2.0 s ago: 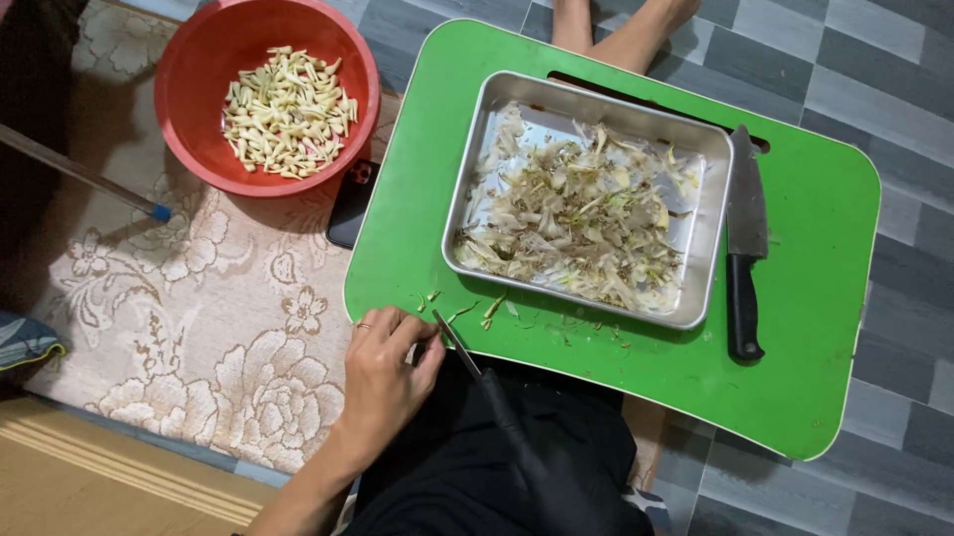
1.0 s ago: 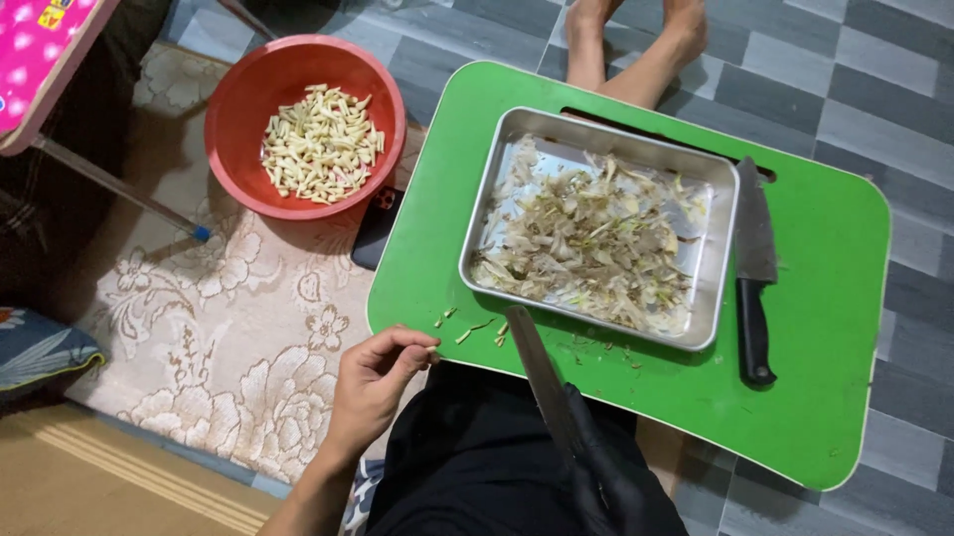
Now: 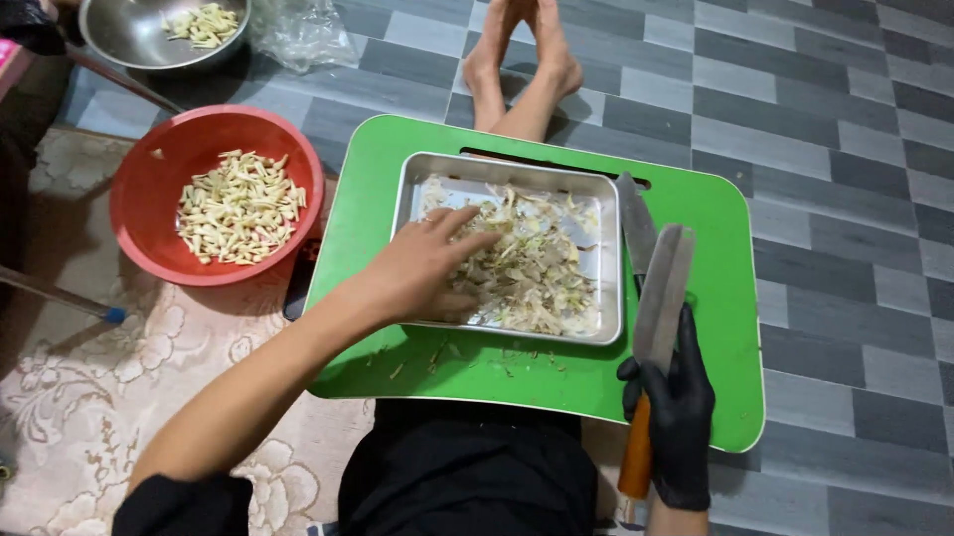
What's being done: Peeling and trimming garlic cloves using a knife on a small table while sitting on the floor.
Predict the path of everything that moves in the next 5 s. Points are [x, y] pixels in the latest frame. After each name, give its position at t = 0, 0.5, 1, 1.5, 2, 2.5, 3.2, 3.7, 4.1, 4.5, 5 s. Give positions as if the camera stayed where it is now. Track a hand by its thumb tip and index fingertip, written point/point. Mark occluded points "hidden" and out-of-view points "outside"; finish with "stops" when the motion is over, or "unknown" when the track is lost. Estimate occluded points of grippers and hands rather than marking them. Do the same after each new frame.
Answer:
wooden-handled cleaver: [651, 357] [640, 355] [638, 355] [636, 355] [638, 354] [632, 350] [607, 355] [548, 340] [568, 328] [546, 327] [523, 341]
small garlic clove: hidden hidden hidden hidden hidden hidden [497, 265] [521, 285] [511, 295] [507, 301] hidden
pile of garlic skins and cloves: [514, 262] [495, 249] [491, 257] [496, 248] [500, 242] [503, 240] stops
left hand: [458, 305]/[491, 231] [480, 192]/[512, 154] [525, 239]/[538, 229] [455, 217]/[474, 177] [462, 200]/[483, 186] [462, 236]/[466, 227] [487, 274]/[506, 260] [519, 297]/[521, 286] [513, 312]/[505, 296] [502, 317]/[509, 312] [494, 346]/[492, 340]
right hand: [640, 374]/[681, 309] [635, 363]/[661, 303] [633, 361]/[657, 303] [631, 360]/[656, 303] [632, 358]/[658, 301] [624, 353]/[645, 301] [613, 378]/[593, 371] [561, 364]/[544, 320] [579, 344]/[553, 338] [552, 362]/[566, 287] [542, 385]/[547, 340]

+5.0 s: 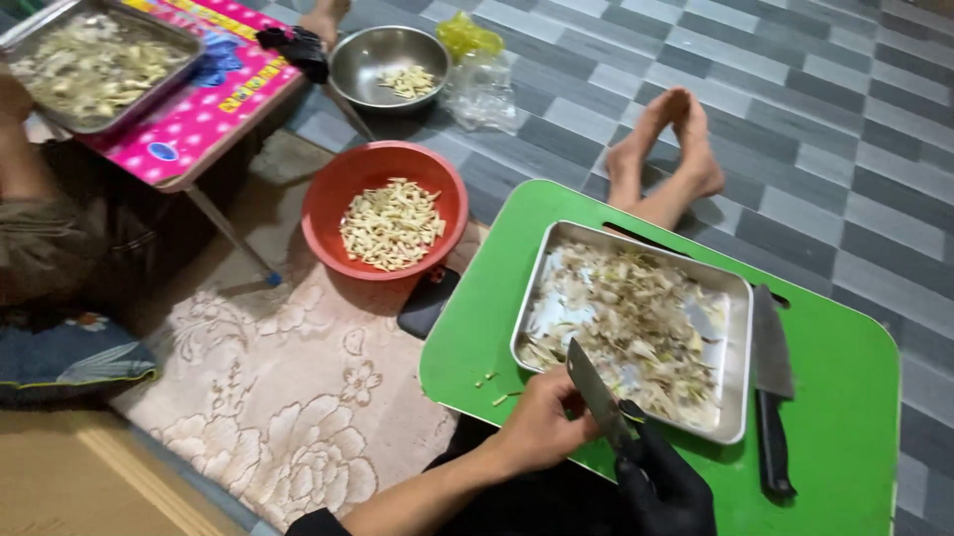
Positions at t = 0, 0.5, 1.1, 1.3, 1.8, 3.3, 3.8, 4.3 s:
wooden-handled cleaver: [614, 424] [613, 439] [610, 445] [597, 413] [693, 409] [714, 420] [704, 417] [701, 397]
small garlic clove: hidden hidden hidden hidden [622, 380] [673, 406] [673, 401] [661, 416]
left hand: [609, 416]/[607, 409] [606, 422]/[605, 414] [620, 444]/[623, 436] [611, 441]/[620, 434] [612, 376]/[618, 376] [665, 411]/[664, 409] [666, 413]/[669, 401] [654, 419]/[651, 419]
right hand: [626, 477]/[641, 431] [625, 482]/[642, 433] [659, 140]/[702, 97] [672, 133]/[668, 134] [687, 405]/[696, 355] [671, 422]/[687, 400] [672, 418]/[685, 381] [669, 420]/[670, 375]

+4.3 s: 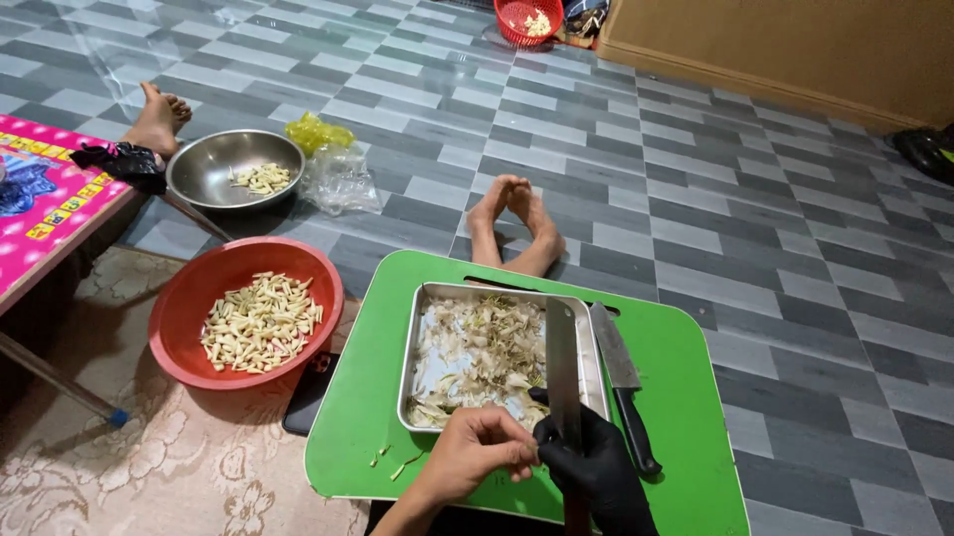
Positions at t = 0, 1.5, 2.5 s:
small garlic clove: [537, 451] [531, 432] [526, 432]
left hand: [529, 456]/[526, 456] [522, 431]/[523, 431] [523, 443]/[526, 434]

